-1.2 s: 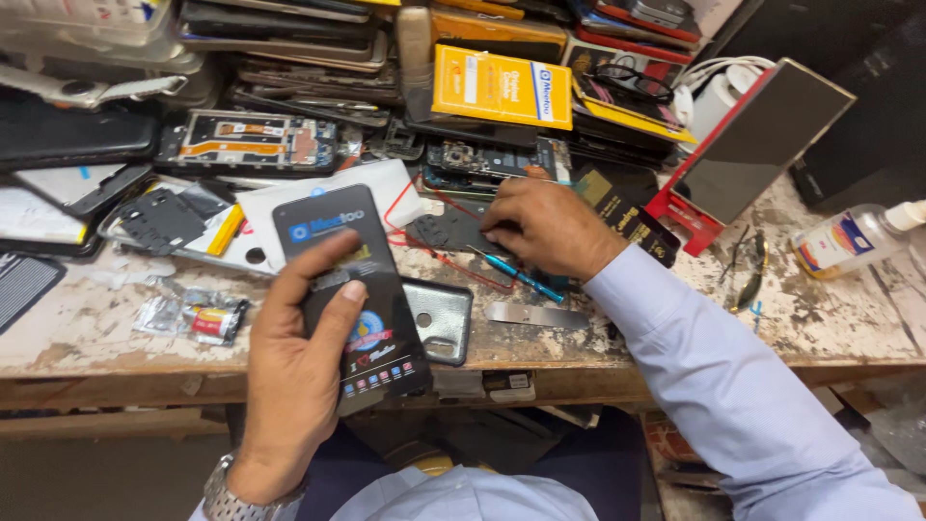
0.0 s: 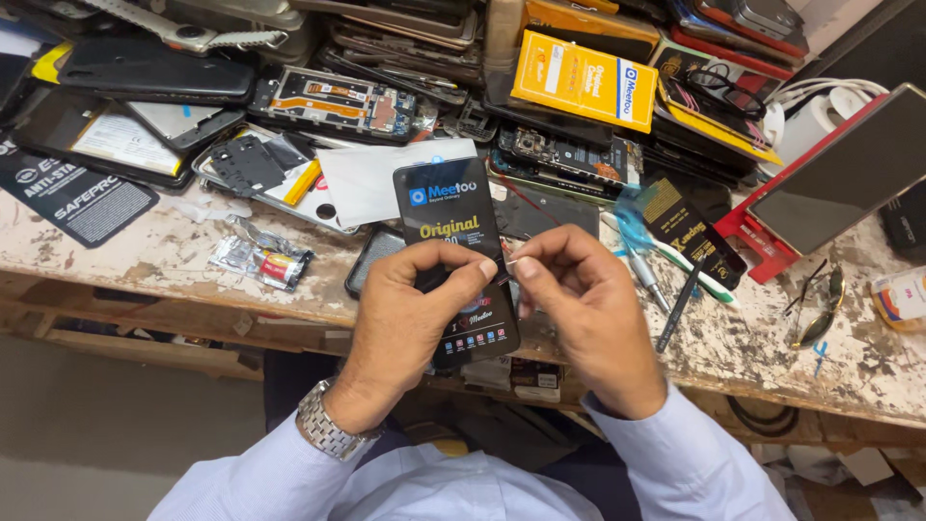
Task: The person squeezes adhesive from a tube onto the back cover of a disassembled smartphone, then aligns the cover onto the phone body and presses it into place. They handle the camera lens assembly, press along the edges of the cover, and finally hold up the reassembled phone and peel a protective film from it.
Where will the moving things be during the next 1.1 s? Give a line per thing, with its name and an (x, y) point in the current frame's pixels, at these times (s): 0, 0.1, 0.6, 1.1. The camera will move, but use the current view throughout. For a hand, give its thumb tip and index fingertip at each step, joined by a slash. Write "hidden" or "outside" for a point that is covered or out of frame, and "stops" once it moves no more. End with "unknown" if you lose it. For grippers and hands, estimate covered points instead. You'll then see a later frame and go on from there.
black phone screen with Meetoo film: (456, 253) (459, 252) (464, 256) (393, 254)
tiny metal piece: (509, 259) (502, 261) (505, 261) (424, 278)
left hand: (486, 269)/(490, 270) (488, 269)/(494, 267) (495, 271)/(500, 270) (405, 272)/(410, 264)

